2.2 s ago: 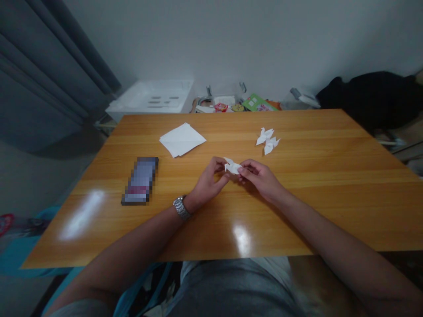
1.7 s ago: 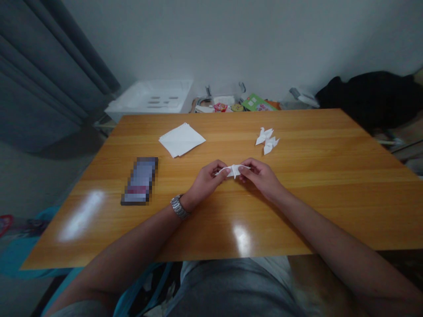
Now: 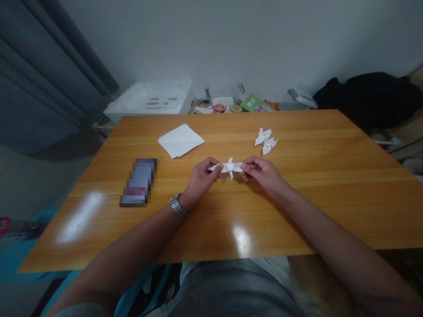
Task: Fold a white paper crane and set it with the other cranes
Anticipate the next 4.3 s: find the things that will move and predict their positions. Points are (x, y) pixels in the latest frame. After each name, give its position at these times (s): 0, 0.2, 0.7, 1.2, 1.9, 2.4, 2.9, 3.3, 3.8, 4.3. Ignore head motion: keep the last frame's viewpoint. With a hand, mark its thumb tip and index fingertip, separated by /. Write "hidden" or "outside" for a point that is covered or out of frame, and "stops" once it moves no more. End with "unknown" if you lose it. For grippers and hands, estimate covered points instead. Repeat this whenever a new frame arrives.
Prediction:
white paper crane: (230, 166) (228, 167) (232, 177) (241, 160) (255, 151) stops
white sheet of notebook paper: (181, 140) (181, 140) (181, 140) (181, 140) (181, 140) (181, 140) (181, 140) (180, 138) (179, 136) (211, 164)
left hand: (224, 165)/(220, 170) (222, 163)/(219, 166) (227, 172)/(226, 171) (221, 166)/(221, 164) (222, 169)/(222, 170) (222, 170)/(222, 171) (206, 156)/(208, 151) (188, 153)/(187, 149) (181, 146)/(183, 143) (205, 177)/(215, 168)
right hand: (241, 166)/(242, 169) (238, 170)/(239, 171) (239, 177)/(236, 170) (251, 160)/(251, 160) (261, 150)/(264, 148) (246, 165)/(247, 171) (242, 167)/(248, 176) (242, 167)/(249, 176) (242, 167)/(246, 175) (248, 161)/(249, 169)

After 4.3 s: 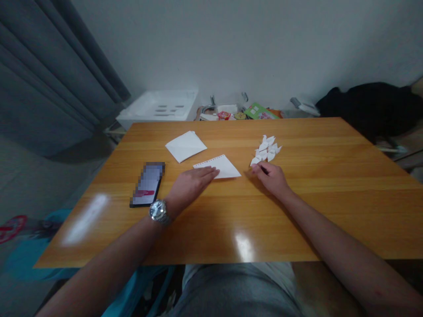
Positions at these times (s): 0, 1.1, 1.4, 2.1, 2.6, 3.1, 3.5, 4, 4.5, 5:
white sheet of notebook paper: (217, 168) (230, 184) (229, 184) (231, 184) (231, 183) (232, 179) (234, 182) stops
left hand: (211, 181)/(220, 173) (231, 186)/(226, 169) (228, 186)/(226, 169) (229, 191)/(229, 171) (230, 205)/(232, 182) (227, 191)/(232, 182) (230, 192)/(231, 178) (228, 184)/(224, 172) (228, 186)/(226, 177) (227, 179)/(225, 174)
right hand: (253, 166)/(253, 174) (236, 184)/(233, 172) (230, 190)/(227, 171) (238, 185)/(238, 166) (240, 185)/(235, 168) (239, 200)/(237, 184) (243, 187)/(239, 185) (240, 183)/(238, 178) stops

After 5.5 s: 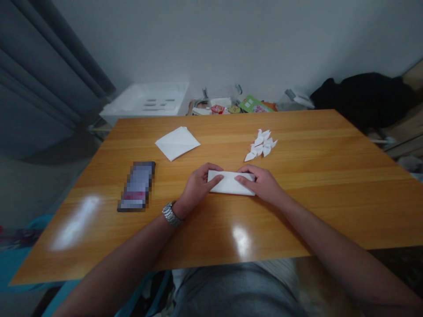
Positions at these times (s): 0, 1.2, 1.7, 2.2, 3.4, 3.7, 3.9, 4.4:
white sheet of notebook paper: (231, 182) (231, 183) (231, 183) (231, 183) (234, 194) (235, 188) (236, 182) (237, 182)
left hand: (223, 176)/(220, 172) (223, 176)/(223, 172) (223, 176)/(224, 172) (223, 177)/(224, 172) (228, 184)/(231, 181) (225, 177)/(223, 168) (224, 173)/(224, 176) (225, 174)/(226, 175)
right hand: (237, 178)/(237, 177) (237, 177)/(237, 175) (237, 178)/(236, 175) (237, 178)/(236, 175) (233, 185)/(231, 189) (236, 180)/(236, 186) (239, 174)/(238, 179) (241, 174)/(240, 179)

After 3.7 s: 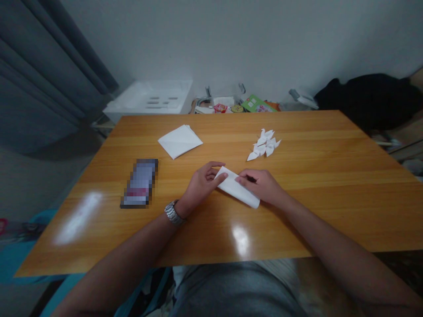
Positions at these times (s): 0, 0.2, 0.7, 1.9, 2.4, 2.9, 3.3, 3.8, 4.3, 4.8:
white sheet of notebook paper: (237, 188) (238, 182) (239, 181) (239, 175) (237, 183) (235, 183) (237, 178) stops
left hand: (228, 176)/(225, 167) (226, 172)/(226, 175) (227, 173)/(228, 174) (228, 172)/(228, 179) (227, 173)/(221, 183) (220, 166)/(223, 172) (227, 174)/(227, 179) (227, 175)/(226, 180) (230, 178)/(230, 180) (231, 181)/(229, 184)
right hand: (238, 179)/(238, 185) (241, 174)/(240, 179) (243, 173)/(242, 179) (244, 169)/(244, 175) (239, 177)/(241, 184) (238, 178)/(239, 184) (240, 174)/(240, 179) stops

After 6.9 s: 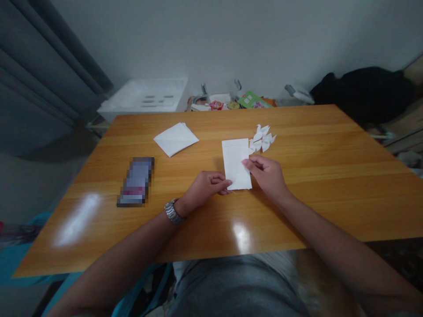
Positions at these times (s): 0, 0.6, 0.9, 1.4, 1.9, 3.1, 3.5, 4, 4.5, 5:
white sheet of notebook paper: (237, 164) (240, 160) (241, 159) (246, 154) (241, 158) (225, 149) (224, 156) (226, 164) (234, 179) (231, 186)
left hand: (234, 183)/(230, 188) (235, 183)/(233, 188) (235, 184)/(232, 186) (228, 183)/(229, 182) (225, 174)/(226, 173) (225, 171)/(222, 175) (220, 165)/(220, 172) (221, 167)/(217, 176) (229, 177)/(226, 185) (221, 167)/(220, 177)
right hand: (245, 162)/(245, 167) (247, 159)/(248, 165) (247, 159)/(249, 166) (254, 154)/(252, 159) (249, 157)/(249, 163) (235, 174)/(236, 178) (236, 176)/(237, 181) (241, 170)/(235, 178) (237, 171)/(238, 176) (234, 176)/(238, 183)

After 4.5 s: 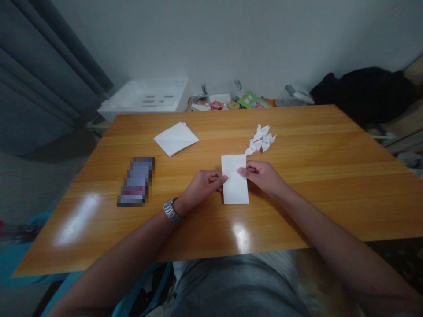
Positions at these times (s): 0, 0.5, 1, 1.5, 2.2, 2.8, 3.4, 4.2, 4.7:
white sheet of notebook paper: (235, 179) (232, 186) (236, 179) (240, 181) (242, 179) (229, 164) (229, 163) (229, 163) (227, 167)
left hand: (230, 177)/(226, 185) (221, 166)/(220, 177) (223, 171)/(224, 162) (227, 186)/(230, 175) (227, 187)/(231, 179) (226, 184)/(227, 171) (224, 184)/(226, 171) (220, 188)/(223, 172) (221, 187)/(224, 172)
right hand: (238, 171)/(239, 175) (234, 176)/(238, 183) (240, 168)/(241, 174) (240, 168)/(240, 173) (242, 165)/(238, 162) (228, 186)/(223, 170) (252, 181)/(243, 168) (237, 190)/(232, 170) (229, 197)/(227, 173)

